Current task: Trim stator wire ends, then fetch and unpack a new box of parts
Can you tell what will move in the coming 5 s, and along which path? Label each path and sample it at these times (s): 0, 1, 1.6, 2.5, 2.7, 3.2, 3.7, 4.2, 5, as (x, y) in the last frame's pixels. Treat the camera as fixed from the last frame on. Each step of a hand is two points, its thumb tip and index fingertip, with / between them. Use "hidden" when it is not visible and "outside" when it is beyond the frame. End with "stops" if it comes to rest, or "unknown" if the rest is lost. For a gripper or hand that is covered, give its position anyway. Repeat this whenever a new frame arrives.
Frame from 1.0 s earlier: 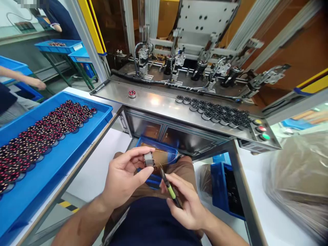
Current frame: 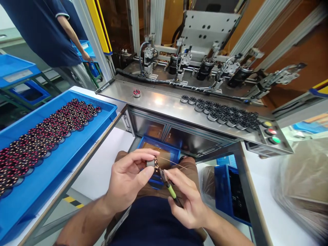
wound motor stator: (153, 165) (156, 170) (155, 166) (156, 166) (156, 166) (157, 167) (155, 164) (145, 158) (103, 157)
green and black wire cutters: (171, 189) (171, 186) (180, 180) (180, 193) (180, 193) (180, 192) (179, 183) (180, 173) (168, 108)
left hand: (151, 167)/(154, 161) (153, 177)/(157, 168) (152, 178)/(151, 157) (149, 172)/(155, 162) (150, 172)/(155, 163) (150, 172)/(156, 161) (148, 171)/(153, 158) (147, 168)/(132, 145) (104, 162)/(94, 146)
right hand: (173, 199)/(164, 173) (171, 196)/(165, 168) (178, 193)/(172, 168) (191, 220)/(179, 180) (192, 221)/(180, 181) (186, 215)/(176, 180) (180, 202)/(167, 177) (183, 191)/(173, 166) (169, 119)/(166, 103)

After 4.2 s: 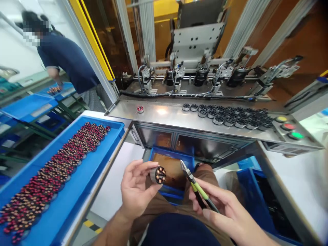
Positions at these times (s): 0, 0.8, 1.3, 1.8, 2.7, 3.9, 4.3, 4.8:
wound motor stator: (158, 175) (120, 178) (88, 158) hidden hidden hidden hidden hidden
wound motor stator: (140, 109) (140, 109) (140, 109) (140, 109) (137, 109) (175, 184) (171, 179) (176, 187)
green and black wire cutters: (196, 187) (175, 121) (161, 113) (161, 113) (160, 112) (162, 115) stops
left hand: (162, 186)/(144, 164) (121, 183)/(110, 168) (94, 159)/(92, 154) (105, 155)/(105, 149) (144, 114)/(141, 103) (177, 191)/(168, 170) (175, 191)/(159, 160) (184, 202)/(167, 165)
right hand: (203, 207)/(188, 180) (175, 132)/(170, 117) (160, 117)/(162, 112) (160, 117)/(162, 112) (160, 116)/(159, 112) (187, 221)/(178, 204) (190, 214)/(187, 206) (187, 194)/(194, 203)

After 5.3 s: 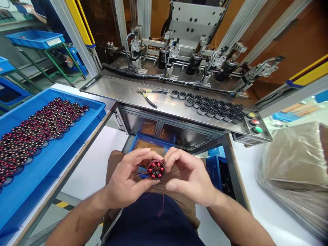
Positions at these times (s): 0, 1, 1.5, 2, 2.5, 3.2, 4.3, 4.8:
wound motor stator: (156, 169) (150, 171) (150, 170) (146, 166) (148, 173) (148, 173) (153, 175) (155, 168)
left hand: (155, 182)/(148, 151) (152, 180)/(149, 159) (151, 178)/(151, 160) (152, 177)/(148, 157) (152, 183)/(151, 163) (151, 182)/(152, 162) (161, 188)/(151, 166) (149, 179)/(157, 164)
right hand: (167, 185)/(171, 174) (159, 173)/(162, 172) (160, 169)/(163, 164) (159, 174)/(161, 174) (163, 173)/(163, 178) (162, 187)/(158, 185) (168, 177)/(163, 178) (167, 171)/(165, 174)

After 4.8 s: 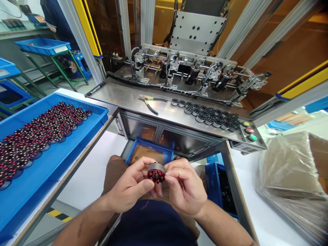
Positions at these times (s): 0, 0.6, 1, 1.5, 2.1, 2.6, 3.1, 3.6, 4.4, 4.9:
wound motor stator: (156, 173) (157, 170) (160, 174) (159, 175) (157, 177) (161, 177) (161, 179) (152, 170) (152, 181) (160, 174)
left hand: (151, 183)/(159, 169) (139, 215)/(147, 168) (151, 180)/(163, 180) (162, 192)/(154, 168) (150, 202)/(149, 164) (159, 184)/(167, 174) (149, 202)/(150, 166) (143, 200)/(149, 166) (133, 164)/(156, 167) (136, 183)/(146, 160)
right hand: (169, 175)/(167, 178) (169, 169)/(167, 173) (174, 180)/(170, 180) (169, 167)/(168, 178) (168, 173)/(167, 178) (172, 191)/(185, 164) (174, 173)/(171, 176) (171, 175)/(167, 176) (165, 172)/(164, 178) (169, 168)/(169, 173)

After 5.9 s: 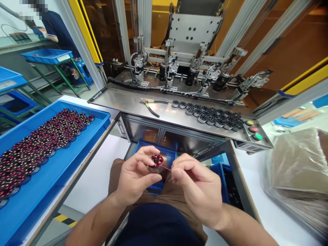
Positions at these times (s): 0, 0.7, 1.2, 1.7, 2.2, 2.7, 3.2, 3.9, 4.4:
wound motor stator: (156, 163) (162, 171) (160, 170) (162, 174) (159, 180) (134, 161) (128, 159) (133, 159) (143, 165)
green and black wire cutters: (151, 105) (151, 105) (151, 105) (151, 105) (151, 105) (151, 105) (150, 105) (169, 172) (163, 186)
left hand: (161, 180)/(154, 167) (162, 196)/(153, 159) (163, 184)/(163, 161) (163, 186)/(164, 166) (153, 184)/(166, 173) (136, 170)/(134, 154) (127, 160)/(127, 151) (136, 166)/(134, 150) (146, 172)/(144, 156)
right hand: (173, 168)/(174, 179) (170, 179)/(156, 169) (165, 188)/(167, 166) (171, 176)/(174, 183) (167, 182)/(168, 183) (151, 115)/(153, 101) (153, 111)/(153, 107) (166, 188)/(164, 165) (163, 195)/(154, 171)

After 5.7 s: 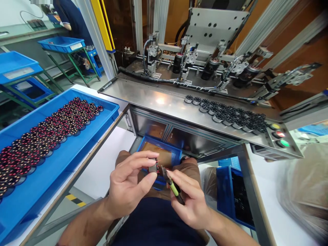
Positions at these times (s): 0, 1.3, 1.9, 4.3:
wound motor stator: (154, 166) (155, 170) (154, 167) (66, 139)
green and black wire cutters: (173, 187) (177, 182) (180, 199) (144, 97)
left hand: (152, 175)/(155, 164) (153, 183)/(157, 175) (149, 174)/(155, 169) (71, 141)/(68, 137)
right hand: (174, 195)/(166, 171) (177, 194)/(170, 170) (190, 226)/(173, 186) (143, 100)/(145, 94)

